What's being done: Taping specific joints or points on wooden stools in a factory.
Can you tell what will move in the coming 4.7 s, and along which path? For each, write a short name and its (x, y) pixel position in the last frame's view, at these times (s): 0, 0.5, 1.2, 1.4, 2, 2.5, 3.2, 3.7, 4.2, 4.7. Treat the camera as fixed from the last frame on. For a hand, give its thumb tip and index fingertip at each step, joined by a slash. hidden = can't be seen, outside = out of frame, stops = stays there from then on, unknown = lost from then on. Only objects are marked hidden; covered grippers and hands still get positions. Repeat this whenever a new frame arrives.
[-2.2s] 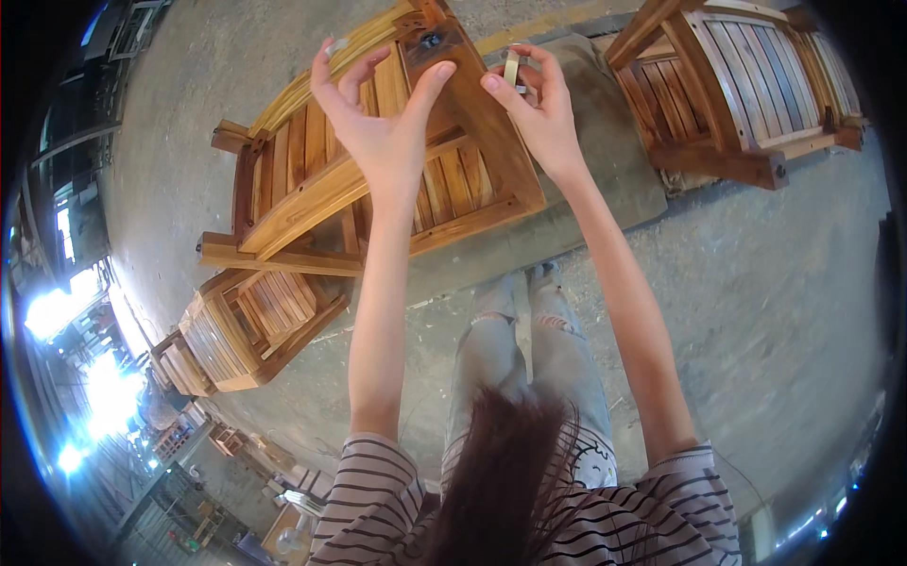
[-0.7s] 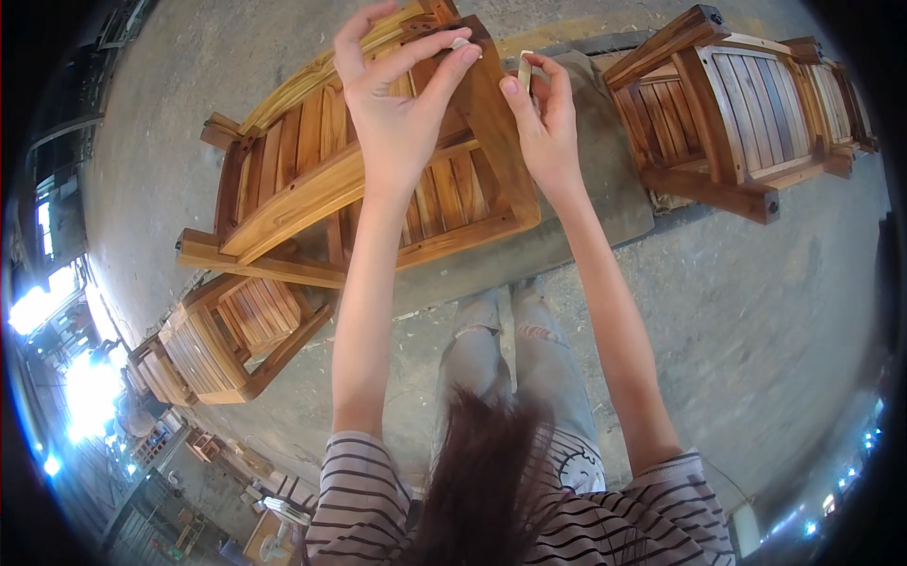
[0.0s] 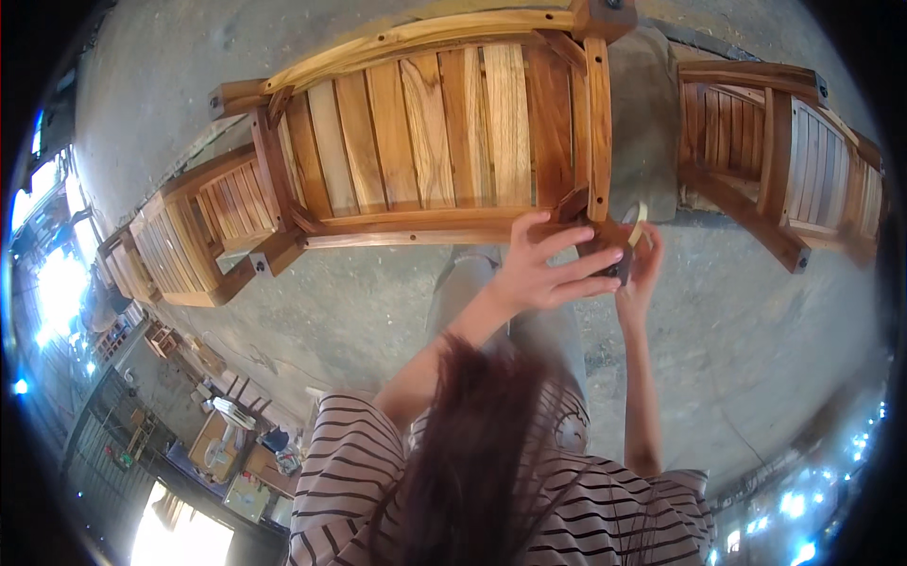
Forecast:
slatted wooden stool: (425, 139) (425, 139) (425, 139) (425, 139) (425, 139) (425, 139) (425, 139) (429, 159) (425, 165) (437, 226)
roll of masking tape: (635, 226) (596, 269) (545, 319) (528, 306) (449, 252) (392, 273) (705, 168) hidden hidden hidden
left hand: (600, 279)/(616, 280) (602, 290)/(616, 283) (540, 313)/(543, 295) (524, 317)/(523, 305) (438, 286)/(421, 276) (252, 249)/(257, 243) (253, 135)/(236, 130) (191, 122)/(193, 103) (173, 144)/(178, 125) (199, 259)/(213, 239)
right hand: (611, 263)/(641, 219) (592, 292)/(595, 272) (544, 319)/(542, 300) (528, 325)/(528, 302) (461, 289)/(462, 283) (401, 291)/(401, 289) (709, 167)/(716, 158) (645, 110)/(645, 111) (644, 117)/(646, 113) (662, 233)/(654, 221)

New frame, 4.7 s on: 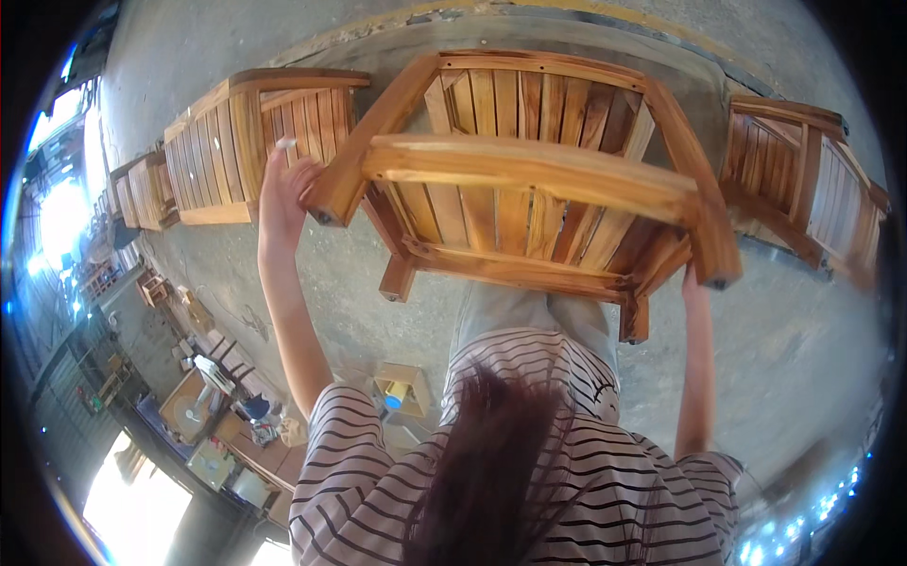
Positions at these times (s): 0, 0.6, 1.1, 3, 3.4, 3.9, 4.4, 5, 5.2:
slatted wooden stool: (524, 184) (530, 189) (561, 117) (565, 108) (568, 99) (556, 97) stops
roll of masking tape: hidden (676, 187) (693, 132) hidden hidden (574, 129) (508, 102) stops
left hand: (269, 152)/(287, 139) (377, 115)/(361, 113) (409, 85)/(394, 82) (485, 169)/(478, 168) (473, 168)/(467, 182) (501, 190)/(487, 187) (505, 128)/(505, 117) (485, 101)/(486, 98) (433, 75)/(436, 77)
right hand: (712, 233)/(703, 223) (699, 145)/(686, 163) (720, 97)/(711, 112) (704, 142)/(710, 151) (703, 150)/(707, 157) (575, 154)/(574, 137) (517, 128)/(515, 87) (499, 109)/(500, 109) (498, 115)/(500, 115)

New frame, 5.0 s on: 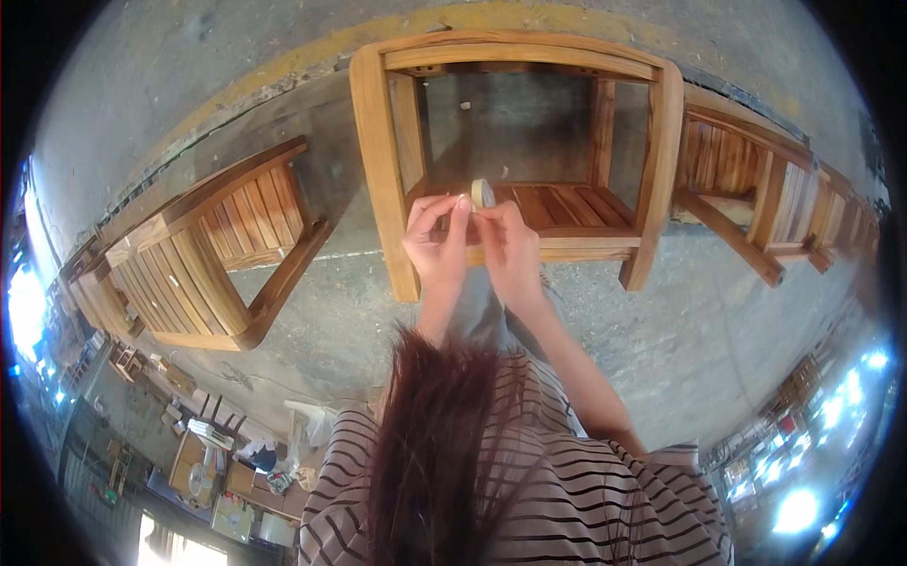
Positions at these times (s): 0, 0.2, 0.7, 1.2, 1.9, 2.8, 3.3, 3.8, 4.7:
roll of masking tape: (482, 197) (485, 201) (521, 225) (591, 230) (685, 214) (697, 234) (673, 237) (581, 221) (507, 202)
left hand: (462, 204)/(461, 198) (398, 177)/(400, 176) (373, 119)/(311, 116) (515, 132)/(509, 98) (682, 220)/(685, 217) (657, 88)/(622, 72) (469, 87)/(434, 71) (350, 77)/(329, 76) (418, 145)/(408, 122)
right hand: (480, 218)/(481, 217) (479, 225)/(481, 223) (523, 235)/(522, 231) (589, 257)/(612, 207) (681, 233)/(681, 229) (699, 237)/(695, 235) (681, 241)/(677, 237) (593, 227)/(590, 225) (520, 208)/(515, 186)

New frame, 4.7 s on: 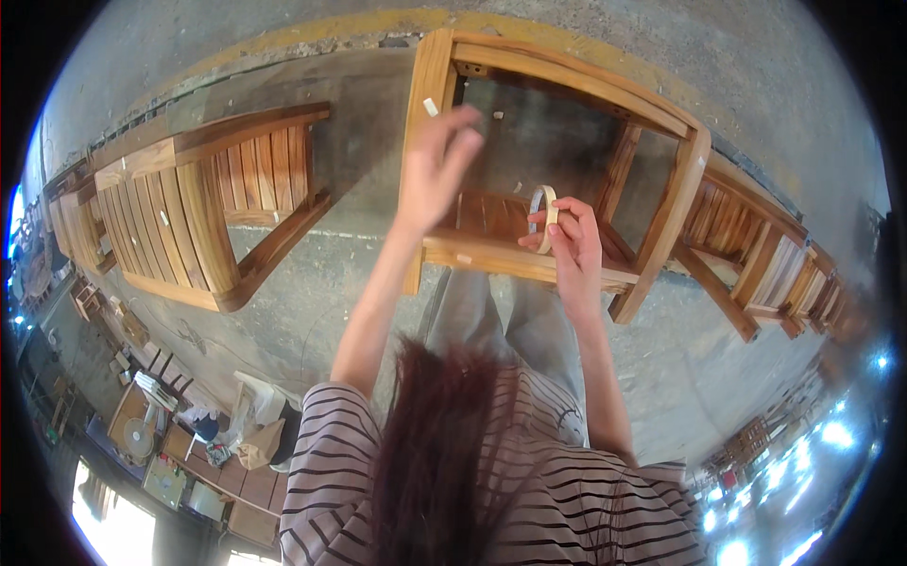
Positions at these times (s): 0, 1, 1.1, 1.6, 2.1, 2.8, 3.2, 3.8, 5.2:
slatted wooden stool: (546, 167) (546, 167) (546, 167) (535, 171) (616, 222) (629, 237) (615, 243) (615, 266) (615, 266)
roll of masking tape: (543, 218) (496, 242) (496, 242) (604, 286) (676, 264) (704, 277) (667, 247) (749, 308) (700, 438)
left hand: (472, 142)/(466, 117) (488, 239)/(486, 233) (486, 238)/(484, 233) (383, 165)/(386, 157) (653, 351)/(654, 274) (479, 242)/(475, 176) (585, 230)/(488, 167) (682, 406)/(705, 385) (594, 321)/(592, 302)
right hand: (554, 226)/(553, 204) (501, 260)/(503, 258) (502, 260)/(504, 259) (608, 293)/(607, 286) (699, 286)/(699, 270) (759, 289)/(730, 273) (722, 250)/(687, 236) (766, 324)/(763, 309) (710, 445)/(721, 434)

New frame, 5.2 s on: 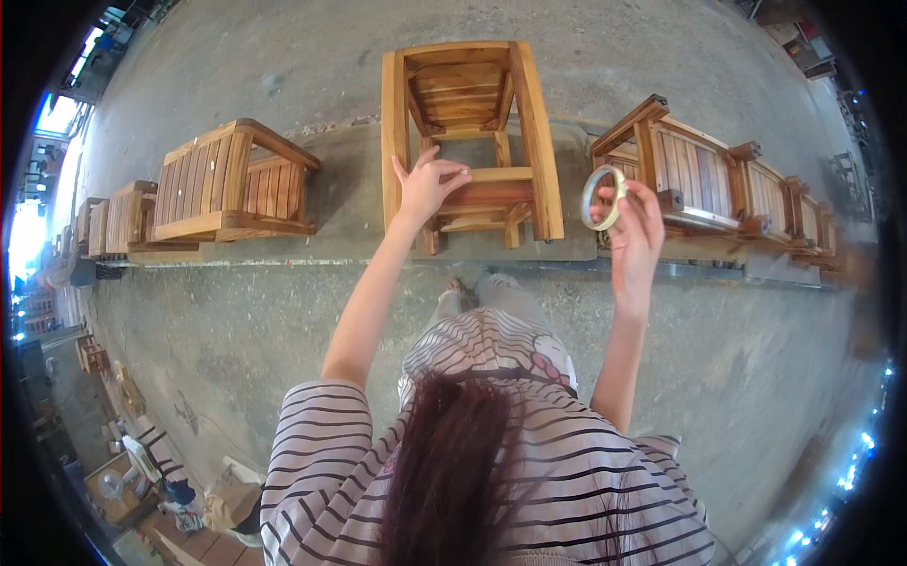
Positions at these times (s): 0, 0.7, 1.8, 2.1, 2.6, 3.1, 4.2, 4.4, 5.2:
roll of masking tape: (604, 198) (552, 185) (568, 144) (575, 152) (590, 158) (601, 148) (628, 178) (631, 182) (617, 158)
left hand: (467, 180)/(463, 172) (541, 186)/(543, 178) (485, 197)/(452, 196) (490, 193)/(472, 204) (586, 174)/(585, 164) (597, 150)/(594, 146) (530, 60)/(494, 32) (539, 79)/(521, 54) (449, 181)/(444, 180)
right hand: (625, 200)/(622, 181) (555, 194)/(568, 153) (570, 144)/(568, 141) (579, 158)/(577, 144) (593, 180)/(595, 144) (602, 162)/(600, 162) (633, 174)/(630, 173) (636, 179)/(633, 177) (623, 151)/(619, 150)

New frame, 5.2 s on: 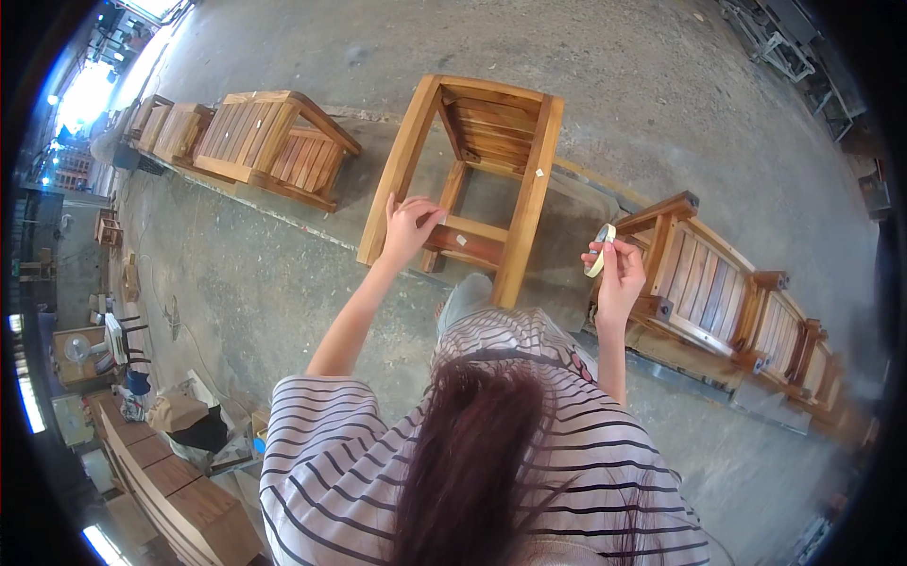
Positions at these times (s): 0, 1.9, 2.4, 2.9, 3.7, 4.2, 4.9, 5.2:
roll of masking tape: (599, 250) (857, 393) (841, 377) (832, 334) (740, 278) (749, 277) (487, 392) (472, 309)
left hand: (441, 216)/(437, 214) (394, 219)/(393, 218) (433, 216)/(431, 215) (409, 505)/(463, 499) (471, 187)/(471, 174) (459, 242)/(455, 210) (560, 154)/(558, 128) (461, 184)/(453, 158)

